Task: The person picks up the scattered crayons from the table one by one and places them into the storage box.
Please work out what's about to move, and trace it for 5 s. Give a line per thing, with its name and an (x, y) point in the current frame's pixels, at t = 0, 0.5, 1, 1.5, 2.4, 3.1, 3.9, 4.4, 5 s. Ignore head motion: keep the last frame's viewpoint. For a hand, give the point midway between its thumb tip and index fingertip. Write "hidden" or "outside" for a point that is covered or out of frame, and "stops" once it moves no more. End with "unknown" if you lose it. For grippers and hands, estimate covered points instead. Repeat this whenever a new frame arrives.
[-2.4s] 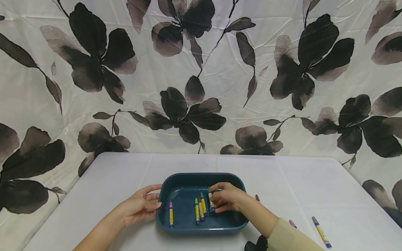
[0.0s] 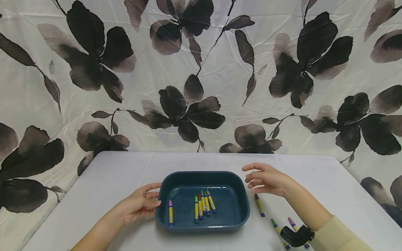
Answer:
brown-tipped crayon in yellow wrapper: (259, 205) (259, 205) (259, 205) (259, 205) (256, 197) (248, 180) (233, 181) (223, 185) (215, 198)
right hand: (238, 174) (245, 179) (250, 190) (249, 198) (245, 190) (238, 173) (223, 173) (214, 178) (206, 190)

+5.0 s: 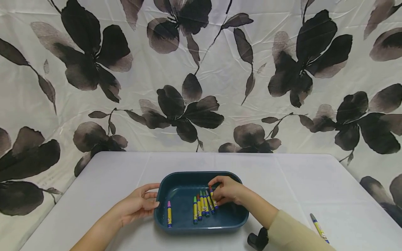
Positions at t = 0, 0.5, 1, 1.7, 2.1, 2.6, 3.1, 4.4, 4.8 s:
right hand: (204, 190) (203, 194) (206, 189) (226, 173) (239, 172) (253, 173) (261, 178) (281, 193) (289, 199)

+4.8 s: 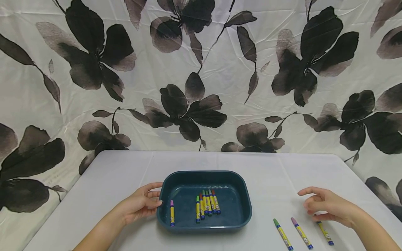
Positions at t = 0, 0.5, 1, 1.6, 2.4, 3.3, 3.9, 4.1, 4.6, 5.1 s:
gray-tipped crayon in yellow wrapper: (324, 231) (324, 231) (324, 231) (324, 229) (318, 221) (299, 194) (279, 187) (272, 186) (260, 183) (250, 182)
right hand: (293, 199) (305, 205) (309, 214) (307, 219) (305, 211) (288, 185) (267, 178) (260, 177) (249, 174) (239, 173)

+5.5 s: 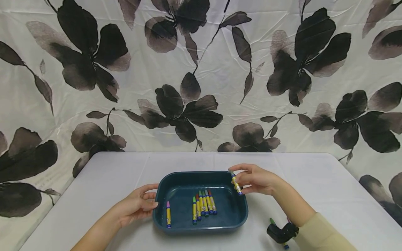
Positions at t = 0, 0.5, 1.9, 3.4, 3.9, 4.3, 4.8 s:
gray-tipped crayon in yellow wrapper: (236, 183) (224, 187) (216, 201) stops
right hand: (226, 175) (215, 179) (206, 192) (233, 175) (244, 176) (252, 182) (262, 189)

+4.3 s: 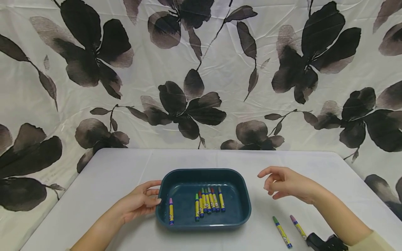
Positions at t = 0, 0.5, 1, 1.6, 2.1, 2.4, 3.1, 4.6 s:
pink-tipped crayon in yellow wrapper: (299, 229) (299, 229) (299, 229) (299, 229) (299, 229) (299, 229) (300, 230) (290, 217)
right hand: (256, 180) (265, 188) (277, 196) (285, 206) (288, 213) (287, 216) (284, 219) (275, 205)

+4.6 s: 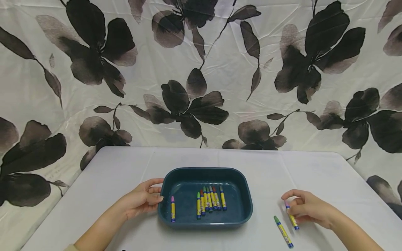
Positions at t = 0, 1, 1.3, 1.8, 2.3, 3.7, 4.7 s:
pink-tipped crayon in yellow wrapper: (291, 216) (269, 189) (265, 186) (257, 183) (250, 181) (227, 188) (222, 195)
right hand: (277, 204) (256, 179) (253, 176) (246, 174) (239, 172) (216, 179) (210, 185)

